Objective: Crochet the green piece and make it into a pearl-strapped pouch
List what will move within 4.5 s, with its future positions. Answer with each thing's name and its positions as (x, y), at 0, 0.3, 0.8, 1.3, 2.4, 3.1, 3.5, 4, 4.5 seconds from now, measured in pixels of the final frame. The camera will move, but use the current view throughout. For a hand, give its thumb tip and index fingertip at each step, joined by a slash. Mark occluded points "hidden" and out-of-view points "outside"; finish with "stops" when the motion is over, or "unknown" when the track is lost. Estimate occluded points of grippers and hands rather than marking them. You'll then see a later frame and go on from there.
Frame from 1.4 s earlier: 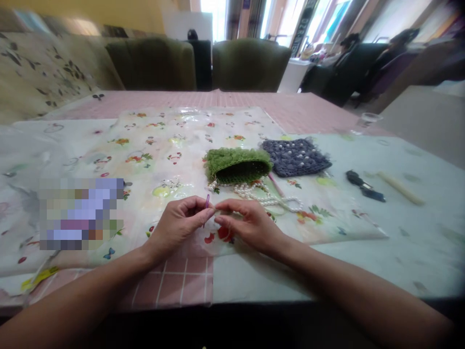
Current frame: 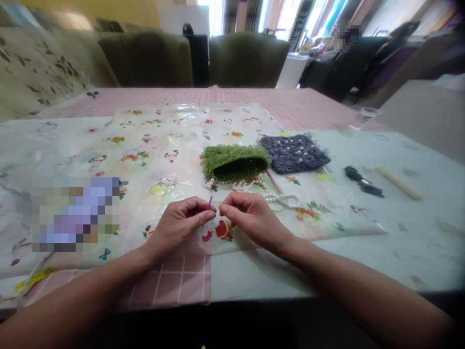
left hand: (216, 213)/(214, 214) (218, 216)/(218, 217) (218, 218)/(217, 219) (220, 221)/(217, 225) (218, 216)/(215, 221) (220, 220)/(217, 226) (219, 216)/(215, 222) (220, 219)/(216, 224) (221, 222)/(217, 229)
right hand: (220, 207)/(229, 222) (217, 208)/(227, 223) (215, 210)/(223, 225) (211, 213)/(219, 217) (221, 210)/(228, 223) (215, 212)/(219, 218) (224, 207)/(230, 219) (223, 208)/(227, 219) (215, 211)/(218, 216)

